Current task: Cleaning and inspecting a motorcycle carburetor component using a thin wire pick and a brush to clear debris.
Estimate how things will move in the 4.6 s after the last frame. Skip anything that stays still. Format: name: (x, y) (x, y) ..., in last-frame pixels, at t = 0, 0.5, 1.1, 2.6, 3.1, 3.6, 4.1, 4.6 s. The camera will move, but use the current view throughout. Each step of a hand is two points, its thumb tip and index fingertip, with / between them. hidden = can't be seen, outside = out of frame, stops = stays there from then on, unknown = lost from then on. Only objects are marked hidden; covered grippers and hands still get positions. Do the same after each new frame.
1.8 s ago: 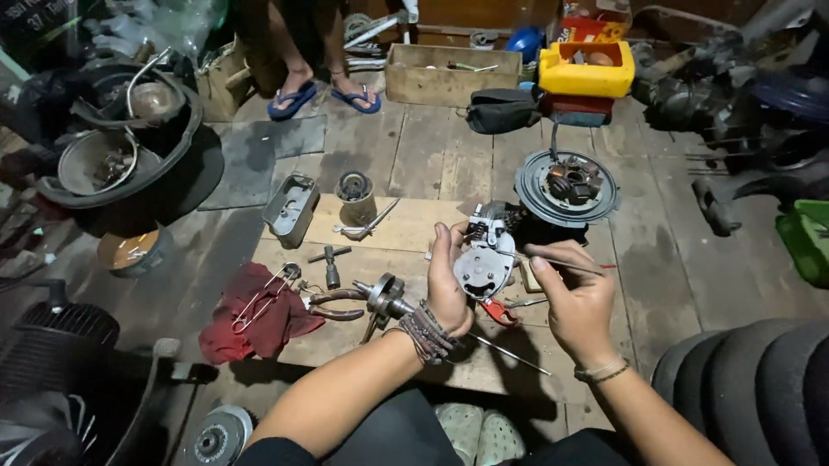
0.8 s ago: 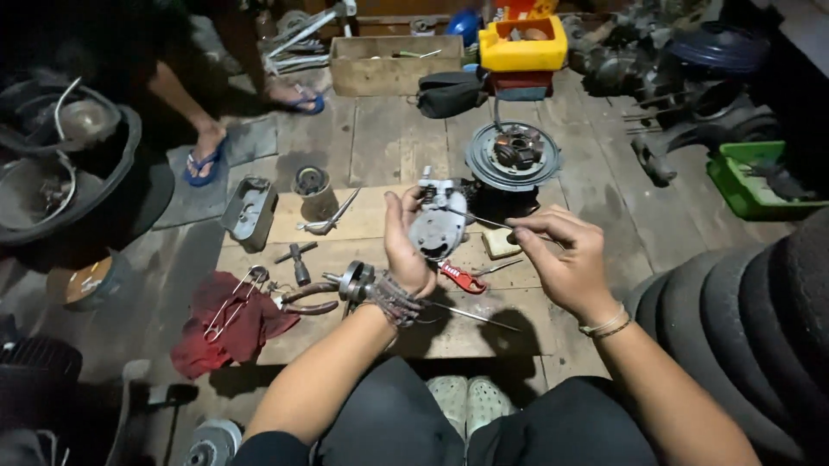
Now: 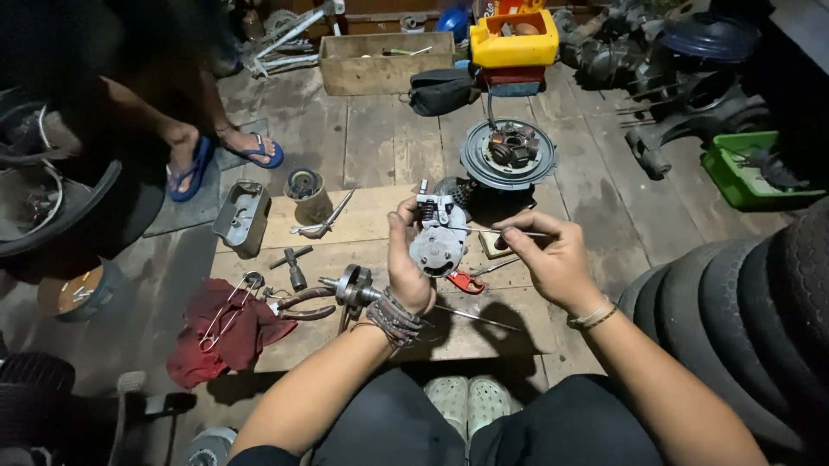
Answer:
grey metal carburetor component with spring: (438, 238) (412, 228) (436, 248) (449, 252) (422, 236) (425, 237) (433, 243) (432, 238)
thin metal wire pick: (497, 232) (521, 224) (495, 254) (498, 250) (525, 230) (536, 225) (538, 229) (530, 228)
left hand: (377, 221)/(413, 202) (346, 213)/(400, 195) (373, 209)/(444, 207) (391, 219)/(450, 210) (359, 215)/(413, 203) (363, 211)/(424, 207) (374, 212)/(436, 210) (371, 211)/(432, 211)
right hand: (503, 229)/(495, 226) (540, 223)/(530, 221) (499, 253)/(492, 254) (487, 246)/(485, 245) (525, 228)/(525, 227) (543, 221)/(543, 221) (537, 228)/(539, 229) (530, 225)/(539, 222)

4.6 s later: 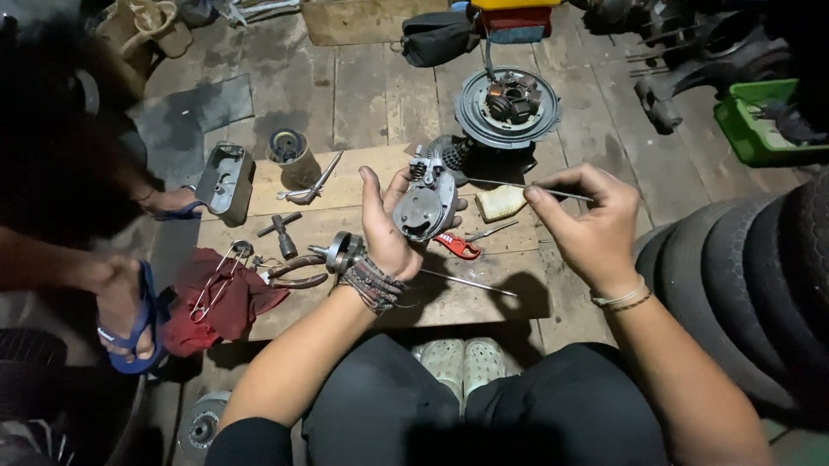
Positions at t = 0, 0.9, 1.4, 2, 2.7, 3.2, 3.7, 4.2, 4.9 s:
grey metal carburetor component with spring: (425, 202) (445, 215) (438, 210) (441, 208) (441, 208) (429, 213) (405, 203) (392, 191) (412, 202)
thin metal wire pick: (531, 189) (509, 206) (531, 194) (512, 203) (482, 204) (446, 209) (424, 215) (432, 203) (495, 170)
left hand: (357, 173)/(425, 171) (388, 178)/(447, 179) (377, 173)/(437, 176) (379, 173)/(433, 180) (393, 167)/(444, 173) (376, 185)/(417, 180) (374, 207)/(391, 174) (338, 185)/(357, 173) (356, 178)/(407, 171)
right hand: (532, 186)/(541, 183) (509, 204)/(510, 200) (537, 200)/(521, 191) (513, 207)/(499, 203) (484, 208)/(474, 208) (448, 219)/(440, 209) (433, 215)/(418, 214) (447, 213)/(437, 210) (502, 184)/(488, 184)

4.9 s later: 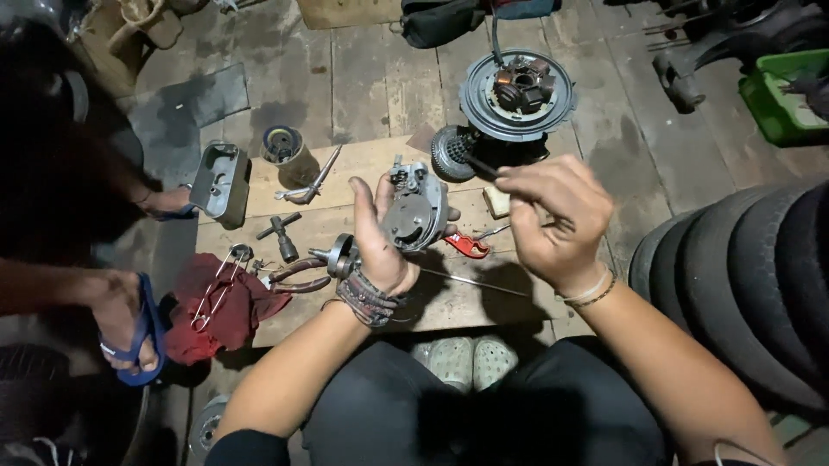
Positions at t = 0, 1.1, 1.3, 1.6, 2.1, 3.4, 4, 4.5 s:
grey metal carburetor component with spring: (413, 210) (418, 219) (420, 220) (414, 219) (427, 225) (429, 219) (432, 226) (439, 234)
thin metal wire pick: (505, 177) (471, 242) (497, 196) (476, 213) (521, 199) (491, 211) (496, 196) (507, 202)
left hand: (351, 187)/(408, 175) (357, 185)/(418, 173) (356, 186)/(421, 173) (353, 184)/(415, 168) (373, 186)/(431, 177) (362, 185)/(417, 183) (378, 225)/(411, 172) (391, 257)/(423, 189)
right hand: (513, 193)/(498, 193) (483, 239)/(467, 243) (508, 205)/(490, 208) (492, 222)/(476, 225) (510, 205)/(497, 205) (501, 214)/(487, 220) (492, 203)/(475, 191) (509, 205)/(491, 198)

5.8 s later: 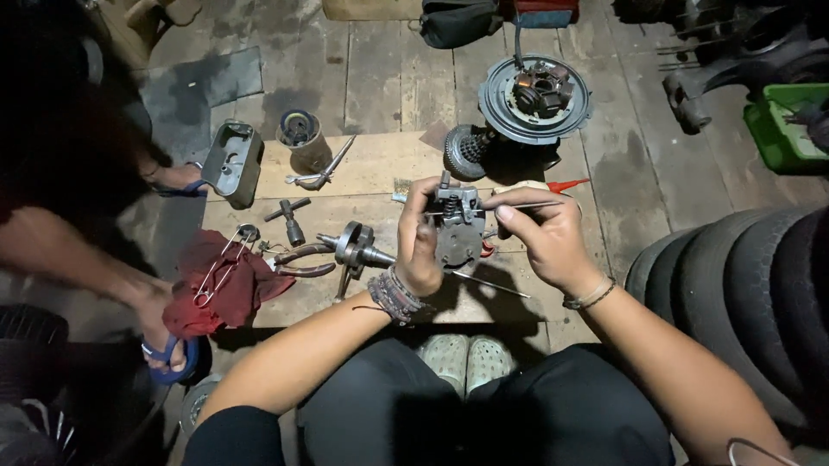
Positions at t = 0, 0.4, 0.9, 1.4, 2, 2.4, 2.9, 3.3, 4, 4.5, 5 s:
grey metal carburetor component with spring: (457, 224) (442, 212) (443, 214) (448, 211) (463, 223) (460, 215) (447, 209) (451, 213) (443, 211) (442, 209) (454, 223)
thin metal wire pick: (510, 206) (525, 191) (525, 190) (520, 206) (535, 218) (528, 232) (538, 214) (544, 192) (531, 193) (528, 200) (510, 207)
left hand: (413, 225)/(450, 175) (396, 206)/(428, 164) (396, 203)/(426, 170) (410, 200)/(450, 172) (462, 240)/(466, 189) (443, 218)/(458, 176) (434, 221)/(441, 168) (400, 211)/(441, 164) (377, 182)/(451, 170) (383, 173)/(459, 169) (402, 187)/(465, 183)
right hand: (496, 211)/(485, 202) (526, 192)/(512, 184) (532, 189)/(515, 182) (518, 203)/(509, 204) (525, 210)/(514, 218) (514, 226)/(509, 223) (534, 222)/(524, 218) (538, 190)/(521, 192) (528, 194)/(513, 194) (519, 196)/(509, 195) (493, 202)/(481, 198)

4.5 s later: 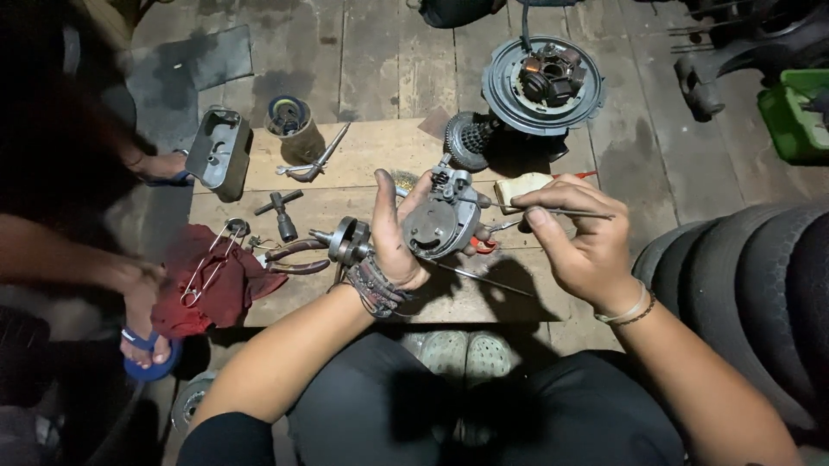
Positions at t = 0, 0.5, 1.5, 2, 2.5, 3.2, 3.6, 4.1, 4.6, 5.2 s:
grey metal carburetor component with spring: (442, 215) (455, 229) (455, 217) (461, 216) (442, 216) (456, 231) (457, 224) (467, 231) (468, 231) (464, 238)
thin metal wire pick: (538, 208) (517, 215) (488, 241) (488, 230) (536, 218) (505, 247) (521, 248) (504, 246) (532, 227) (564, 202)
left hand: (377, 176)/(461, 170) (399, 191)/(468, 185) (490, 256)/(463, 181) (484, 252)/(464, 193) (477, 250)/(445, 187) (484, 267)/(461, 202) (480, 265)/(459, 199) (472, 264)/(473, 210) (480, 267)/(473, 197) (490, 274)/(466, 190)
right hand: (528, 204)/(516, 203) (499, 209)/(486, 205) (496, 248)/(492, 245) (491, 237)/(490, 238) (534, 210)/(525, 213) (496, 245)/(493, 242) (510, 245)/(504, 245) (496, 245)/(493, 247) (516, 225)/(505, 228) (553, 198)/(542, 201)

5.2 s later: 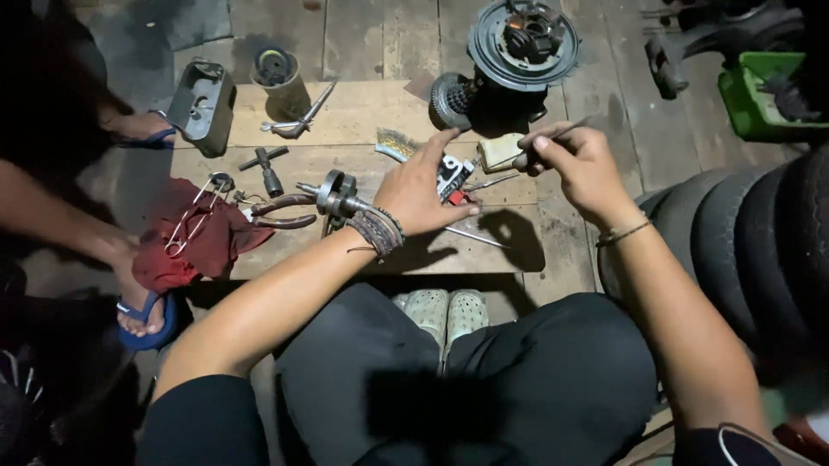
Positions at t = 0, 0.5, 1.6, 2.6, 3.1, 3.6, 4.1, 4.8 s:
grey metal carburetor component with spring: (452, 176) (491, 198) (490, 190) (461, 160) (458, 158) (456, 160) (466, 160) (471, 168)
thin metal wire pick: (544, 142) (559, 184) (564, 184) (508, 154) (464, 160) (479, 160) (519, 155) (489, 176)
left hand: (475, 210)/(454, 130) (500, 228)/(494, 172) (505, 218)/(493, 165) (472, 192)/(470, 123) (447, 187)/(467, 114) (463, 194)/(467, 111) (476, 191)/(479, 107) (472, 196)/(486, 117)
right hand: (535, 138)/(524, 143) (555, 182)/(550, 184) (564, 178)/(555, 180) (512, 161)/(500, 156) (466, 174)/(462, 165) (478, 159)/(468, 158) (521, 159)/(509, 155) (489, 178)/(488, 174)

